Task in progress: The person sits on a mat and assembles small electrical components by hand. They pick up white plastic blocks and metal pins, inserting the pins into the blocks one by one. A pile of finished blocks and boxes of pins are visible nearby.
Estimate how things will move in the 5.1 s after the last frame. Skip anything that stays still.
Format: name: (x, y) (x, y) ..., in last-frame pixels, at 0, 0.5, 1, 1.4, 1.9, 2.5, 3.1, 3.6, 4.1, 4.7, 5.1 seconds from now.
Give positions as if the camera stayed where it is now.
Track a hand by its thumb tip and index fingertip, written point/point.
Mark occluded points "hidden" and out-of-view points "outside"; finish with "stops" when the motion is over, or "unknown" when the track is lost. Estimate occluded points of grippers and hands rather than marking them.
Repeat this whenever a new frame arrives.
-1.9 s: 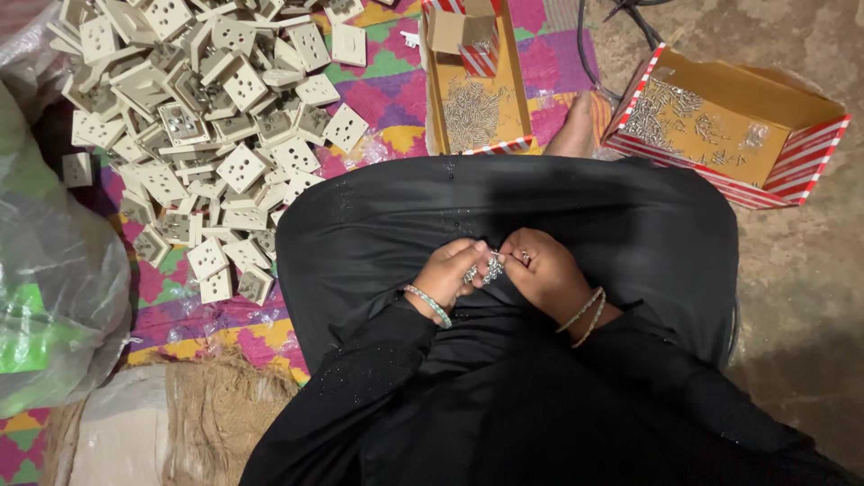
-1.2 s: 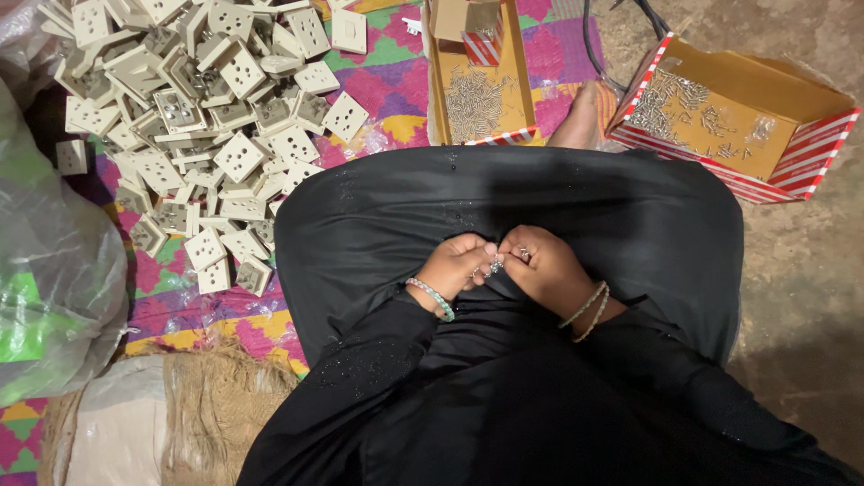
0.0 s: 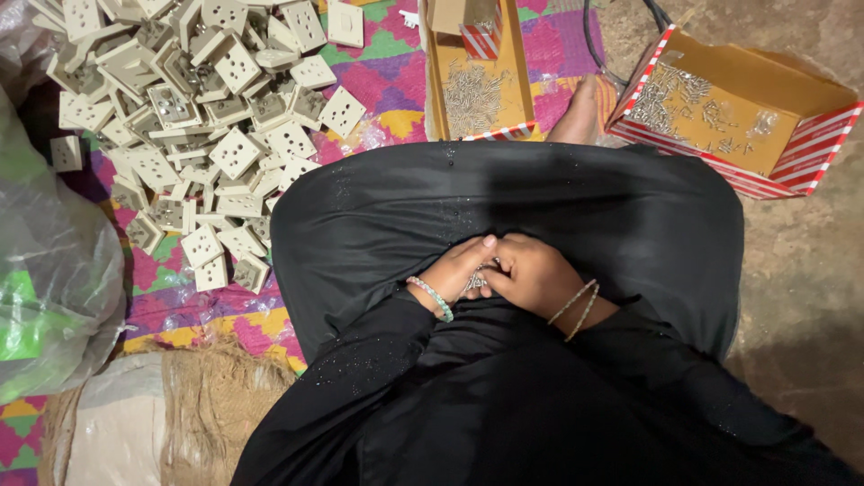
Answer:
left hand: (490, 238)/(502, 263) (488, 232)/(506, 259) (493, 247)/(495, 249) (492, 249)/(491, 252) (490, 243)/(493, 256) (485, 237)/(490, 250) (489, 239)/(492, 249) (495, 242)/(491, 257) (495, 248)/(495, 256) (491, 236)/(496, 257) (477, 232)/(501, 236)
right hand: (489, 274)/(498, 266) (492, 269)/(487, 261) (502, 246)/(500, 249) (503, 251)/(499, 250) (504, 256)/(503, 253) (504, 256)/(504, 253) (511, 250)/(507, 247) (506, 257)/(506, 254) (506, 257)/(506, 254) (513, 246)/(511, 244) (508, 258)/(503, 255)

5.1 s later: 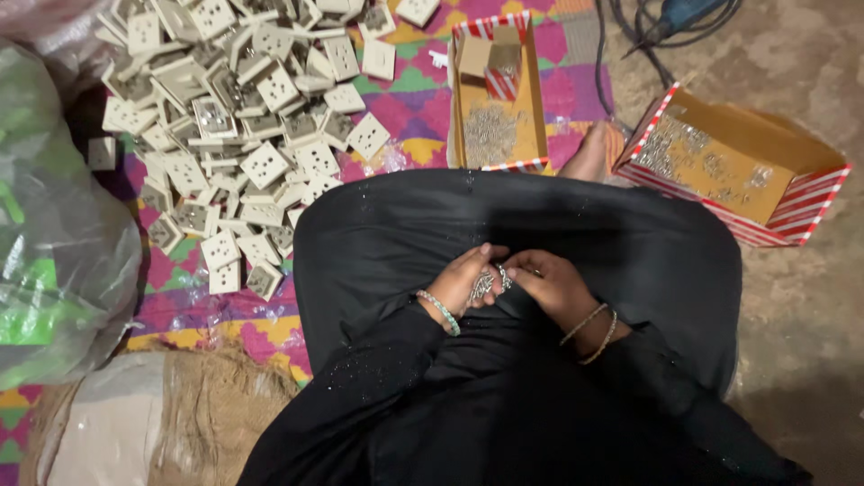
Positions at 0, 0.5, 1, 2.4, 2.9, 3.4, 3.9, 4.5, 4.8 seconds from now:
narrow striped cardboard tray with pins and a small carton: (495, 93) (495, 93) (495, 93) (495, 93) (495, 93) (495, 93) (495, 93) (498, 81) (494, 76)
left hand: (485, 244)/(507, 251) (493, 251)/(502, 274) (494, 265)/(497, 268) (491, 252)/(503, 264) (495, 254)/(501, 275) (499, 262)/(498, 270) (510, 270)/(507, 283) (525, 282)/(518, 292) (531, 287)/(526, 293)
right hand: (512, 271)/(508, 269) (496, 274)/(498, 278) (508, 268)/(504, 262) (515, 265)/(518, 266) (519, 265)/(520, 264) (515, 270)/(517, 270) (536, 220)/(522, 212) (514, 161)/(513, 147) (508, 145)/(495, 139)

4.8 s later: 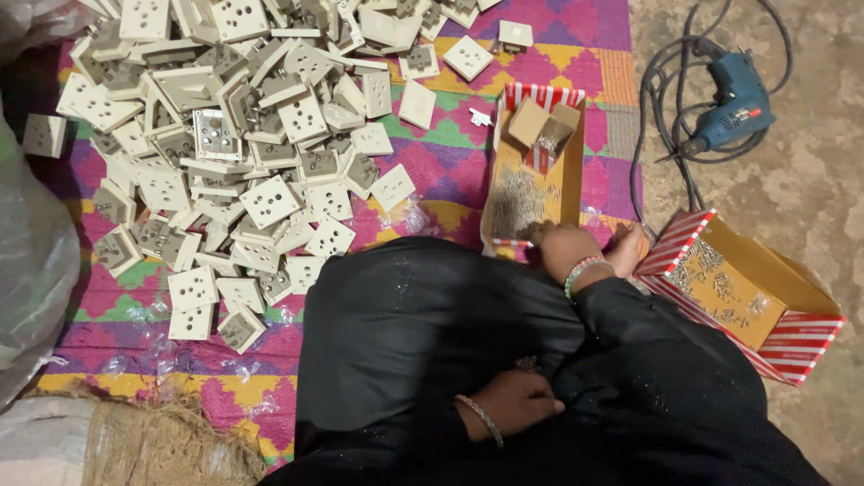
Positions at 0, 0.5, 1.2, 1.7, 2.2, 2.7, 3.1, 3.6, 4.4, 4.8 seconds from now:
handful of small metal pins: hidden hidden hidden (567, 429) (548, 461) (525, 443) (522, 444) hidden hidden hidden
narrow striped cardboard tray with pins and a small carton: (535, 170) (513, 139) (536, 148) stops
wide red-and-white striped box of screws: (740, 296) (740, 296) (771, 303) (772, 367) (792, 325) stops
left hand: (560, 408)/(549, 408) (565, 405)/(551, 409) (595, 415)/(575, 417) (573, 411)/(581, 415) (551, 445)/(559, 447) (531, 425)/(542, 426) (530, 428)/(540, 430) (545, 430)/(553, 430) (530, 378)/(536, 379) (520, 370)/(526, 368)
right hand: (542, 245)/(527, 234) (496, 214)/(498, 212) (712, 288)/(733, 278) (559, 235)/(554, 255) (609, 229)/(594, 239) (683, 285)/(677, 292) (743, 331)/(748, 337) (730, 280)/(730, 280) (779, 126)/(795, 130) (643, 169)/(679, 141)

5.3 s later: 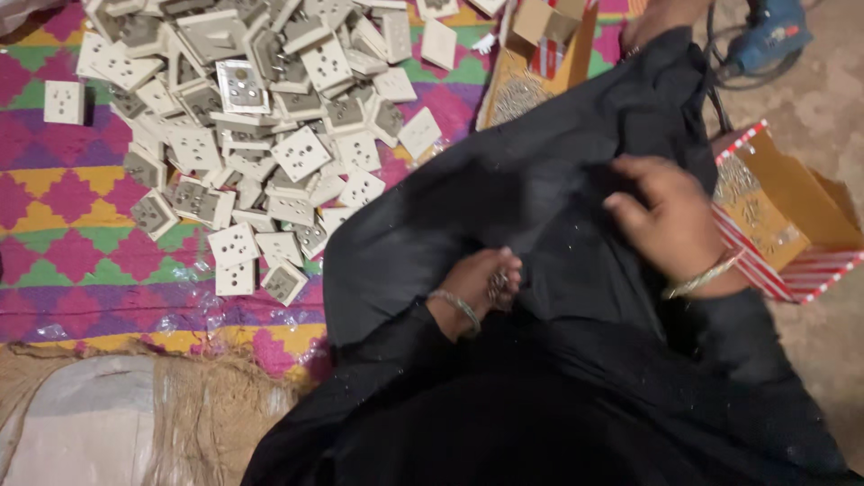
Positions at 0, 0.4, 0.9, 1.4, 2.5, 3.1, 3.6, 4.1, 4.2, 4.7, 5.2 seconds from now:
handful of small metal pins: (498, 282) (495, 286) (513, 291) (513, 294) (505, 304) (501, 312) (494, 314) (500, 312) (497, 310) (498, 305) (508, 316)
left hand: (504, 250)/(513, 266) (500, 253)/(507, 262) (514, 248)/(537, 269) (526, 271)/(531, 275) (519, 278)/(518, 290) (521, 288)/(518, 291) (509, 287)/(513, 293) (519, 286)/(519, 298) (513, 286)/(518, 297) (506, 272)/(517, 274) (524, 278)/(528, 298)
right hand: (614, 206)/(621, 169) (545, 351)/(533, 327) (532, 296)/(529, 288) (543, 286)/(540, 278) (548, 296)/(544, 290) (543, 302)/(545, 297) (542, 304)/(545, 300) (547, 293)/(546, 292) (548, 295)/(546, 294) (552, 288)/(545, 282) (528, 310)/(524, 310)

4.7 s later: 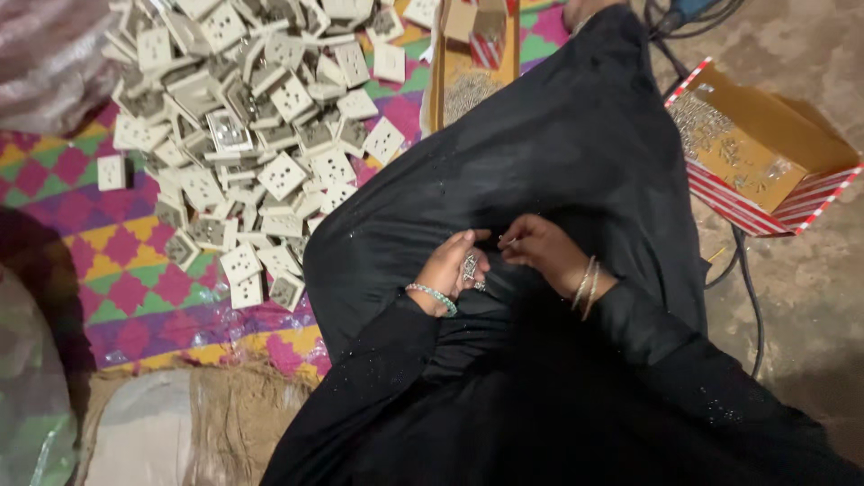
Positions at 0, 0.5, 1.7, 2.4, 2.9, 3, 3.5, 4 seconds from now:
left hand: (468, 235)/(486, 236) (481, 236)/(495, 257) (483, 257)/(488, 261) (486, 254)/(488, 260) (485, 256)/(487, 259) (480, 249)/(487, 258) stops
right hand: (514, 243)/(507, 239) (485, 265)/(483, 266) (497, 259)/(495, 254) (495, 259)/(493, 254) (495, 260)/(495, 255) (495, 261)/(494, 256) (497, 254)/(498, 248) (497, 255)/(500, 249)

